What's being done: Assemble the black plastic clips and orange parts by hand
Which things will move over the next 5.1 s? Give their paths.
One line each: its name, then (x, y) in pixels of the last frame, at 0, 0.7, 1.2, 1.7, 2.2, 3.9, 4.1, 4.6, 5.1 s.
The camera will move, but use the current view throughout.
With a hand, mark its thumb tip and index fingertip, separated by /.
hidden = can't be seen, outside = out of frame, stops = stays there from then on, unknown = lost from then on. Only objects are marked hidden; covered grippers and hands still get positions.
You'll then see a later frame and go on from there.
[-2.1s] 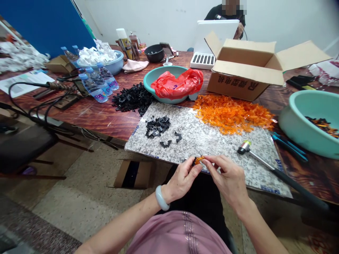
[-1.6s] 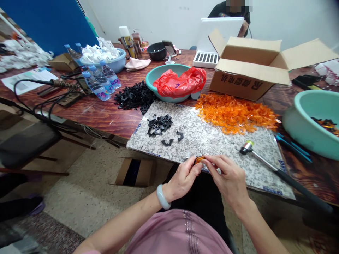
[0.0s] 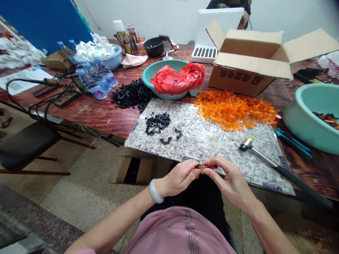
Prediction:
black and orange clip assembly: (202, 167) (199, 165) (217, 146) hidden hidden hidden hidden hidden hidden
black plastic clip: (179, 133) (179, 133) (179, 133) (179, 133) (180, 131) (174, 147) (178, 144) (182, 145) (183, 147)
left hand: (200, 172)/(200, 178) (198, 170)/(202, 171) (202, 164)/(206, 153) (189, 166)/(194, 169) (176, 162)/(182, 164) (168, 151)/(177, 150) (172, 146)/(180, 146) (177, 148)/(183, 160) (179, 151)/(184, 164)
right hand: (206, 169)/(204, 170) (204, 169)/(202, 166) (230, 146)/(227, 144) unknown

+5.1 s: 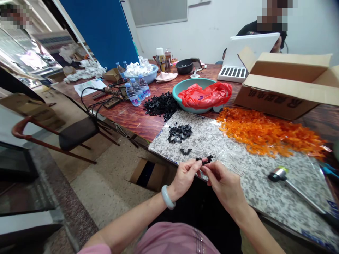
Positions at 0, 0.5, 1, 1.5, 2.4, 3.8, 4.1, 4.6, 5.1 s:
black plastic clip: (205, 159) (206, 161) (204, 161) (208, 171) (205, 179) (204, 170) (205, 164) (208, 163) (209, 164)
left hand: (201, 162)/(204, 177) (203, 163)/(203, 179) (201, 161)/(206, 168) (206, 171)/(204, 182) (206, 179)/(207, 186) (202, 166)/(208, 172) (203, 163)/(208, 168) (206, 165)/(210, 173) (206, 165)/(211, 168)
right hand: (205, 169)/(205, 171) (205, 171)/(205, 174) (208, 174)/(205, 172) (211, 177)/(212, 174) (212, 186)/(214, 180) (215, 184)/(205, 176) (214, 176)/(212, 173) (211, 176)/(208, 176) (212, 176)/(210, 178)

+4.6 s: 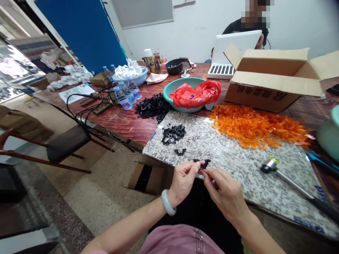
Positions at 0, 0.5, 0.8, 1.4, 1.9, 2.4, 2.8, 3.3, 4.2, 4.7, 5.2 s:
black plastic clip: (203, 162) (203, 164) (205, 166) (202, 179) (202, 176) (202, 175) (201, 180) (206, 167) (214, 176) (211, 172) (205, 170)
left hand: (200, 164)/(205, 173) (200, 165)/(206, 167) (201, 167)/(204, 176) (203, 178)/(200, 190) (199, 173)/(202, 179) (201, 173)/(204, 179) (202, 177)/(199, 188) (207, 177)/(213, 172) (212, 184)/(212, 194) (212, 175)/(214, 183) (202, 170)/(203, 179)
right hand: (206, 176)/(203, 176) (206, 175)/(205, 177) (206, 173)/(212, 182) (207, 181)/(215, 185) (207, 185)/(207, 176) (207, 181)/(206, 181) (206, 185)/(206, 189) (210, 177)/(206, 176) (221, 181)/(219, 185) (219, 170)/(214, 171) (237, 128)/(239, 130)

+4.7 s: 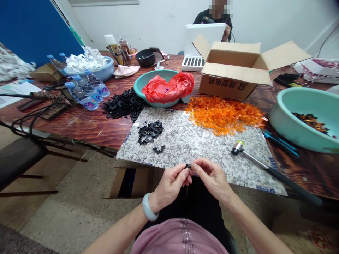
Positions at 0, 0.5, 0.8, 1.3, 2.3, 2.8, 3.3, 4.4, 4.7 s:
black plastic clip: (188, 167) (182, 166) (181, 166) (186, 166) (190, 170) (191, 170) (191, 172) (192, 183) (192, 182)
orange plastic part: hidden (210, 121) (221, 118) (222, 166) (193, 170) (193, 170) (193, 172) (191, 186) (191, 185)
left hand: (189, 170)/(192, 177) (180, 166)/(182, 176) (179, 166)/(180, 175) (182, 166)/(184, 175) (193, 176)/(195, 180) (192, 177)/(195, 181) (191, 178)/(194, 184) (189, 189)/(191, 196) (189, 189)/(190, 195)
right hand: (195, 164)/(191, 165) (210, 120)/(212, 121) (222, 117)/(225, 127) (224, 166)/(228, 167) (200, 173)/(198, 172) (200, 175)/(199, 173) (199, 178)/(198, 176) (196, 186)/(193, 185) (195, 188)/(192, 186)

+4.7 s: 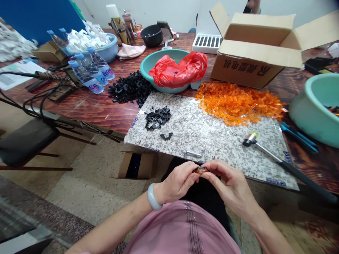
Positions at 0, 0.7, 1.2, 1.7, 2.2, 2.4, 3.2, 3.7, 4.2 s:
black plastic clip: (201, 169) (201, 170) (201, 170) (202, 168) (204, 161) (291, 116) hidden hidden hidden
orange plastic part: (200, 171) (201, 173) (201, 173) (202, 171) (204, 164) (290, 113) hidden hidden hidden
black plastic clip: (167, 137) (167, 137) (167, 137) (167, 137) (167, 137) (167, 137) (172, 139) (191, 160) (184, 150)
left hand: (197, 175)/(199, 181) (198, 177)/(199, 185) (198, 176)/(197, 186) (198, 173)/(198, 180) (200, 167)/(204, 168) (191, 157)/(195, 145) (172, 140)/(169, 143) (191, 161)/(193, 165) (180, 151)/(185, 152)
right hand: (205, 174)/(201, 173) (206, 177)/(202, 174) (205, 176)/(200, 174) (205, 175)/(203, 164) (210, 165)/(209, 165) (300, 122)/(296, 121) (211, 144)/(206, 139) (199, 159)/(196, 156) (195, 136)/(195, 138)

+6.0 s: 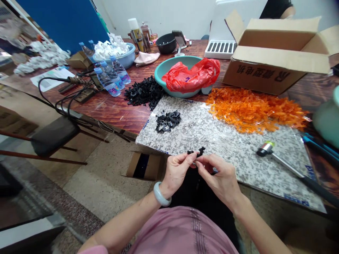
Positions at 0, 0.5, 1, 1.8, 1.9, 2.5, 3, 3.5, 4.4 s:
black plastic clip: (198, 152) (198, 153) (196, 152) (196, 157) (197, 159) (198, 169) (201, 166) (199, 164) (204, 162)
left hand: (196, 156)/(199, 164) (196, 157)/(198, 166) (196, 156)/(199, 161) (196, 160)/(195, 171) (197, 162)/(195, 173) (199, 173)/(193, 184) (200, 164)/(199, 173) (199, 164)/(197, 172) (207, 168)/(206, 175)
right hand: (200, 165)/(196, 164) (200, 165)/(195, 165) (199, 163)/(195, 164) (200, 162)/(205, 165) (201, 163)/(205, 165) (199, 178)/(204, 171) (203, 174)/(206, 163) (205, 170)/(204, 169) (209, 165)/(206, 162)

